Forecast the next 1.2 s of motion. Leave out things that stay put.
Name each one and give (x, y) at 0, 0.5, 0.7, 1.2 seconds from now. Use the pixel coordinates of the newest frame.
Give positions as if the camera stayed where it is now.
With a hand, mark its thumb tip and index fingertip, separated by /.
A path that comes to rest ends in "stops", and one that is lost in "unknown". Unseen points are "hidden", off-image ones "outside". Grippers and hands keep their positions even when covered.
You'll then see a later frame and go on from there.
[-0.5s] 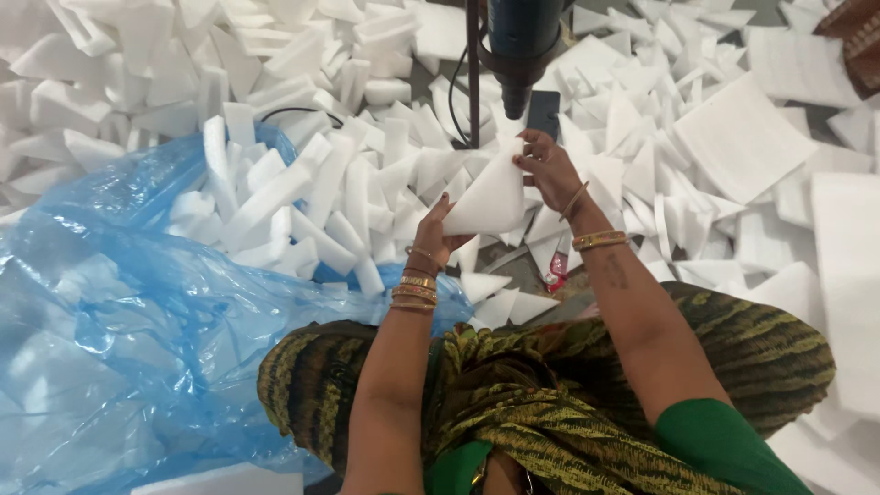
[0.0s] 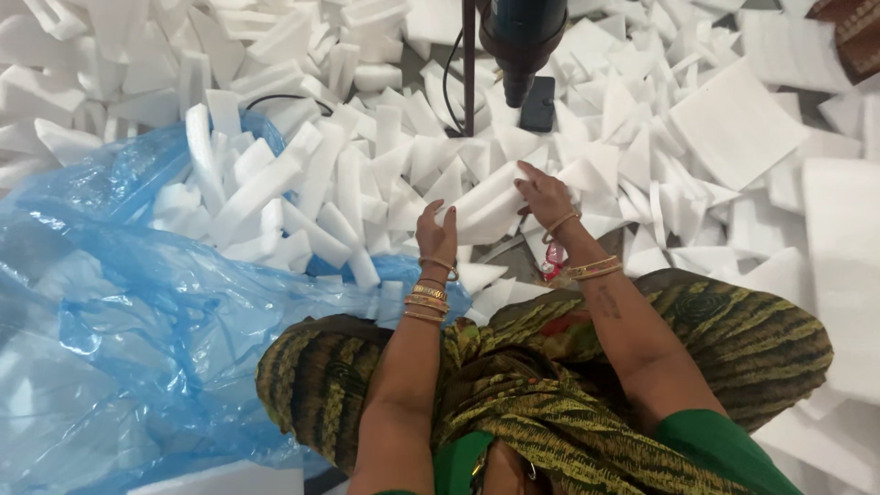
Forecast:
white triangular foam corner piece: (487, 203) (483, 240) (375, 154) hidden
left hand: (452, 211)/(441, 204) (440, 210)/(435, 204) (346, 122)/(339, 113) (387, 148)/(382, 139)
right hand: (519, 184)/(520, 168) (537, 200)/(534, 198) (532, 210)/(531, 214) (547, 243)/(552, 245)

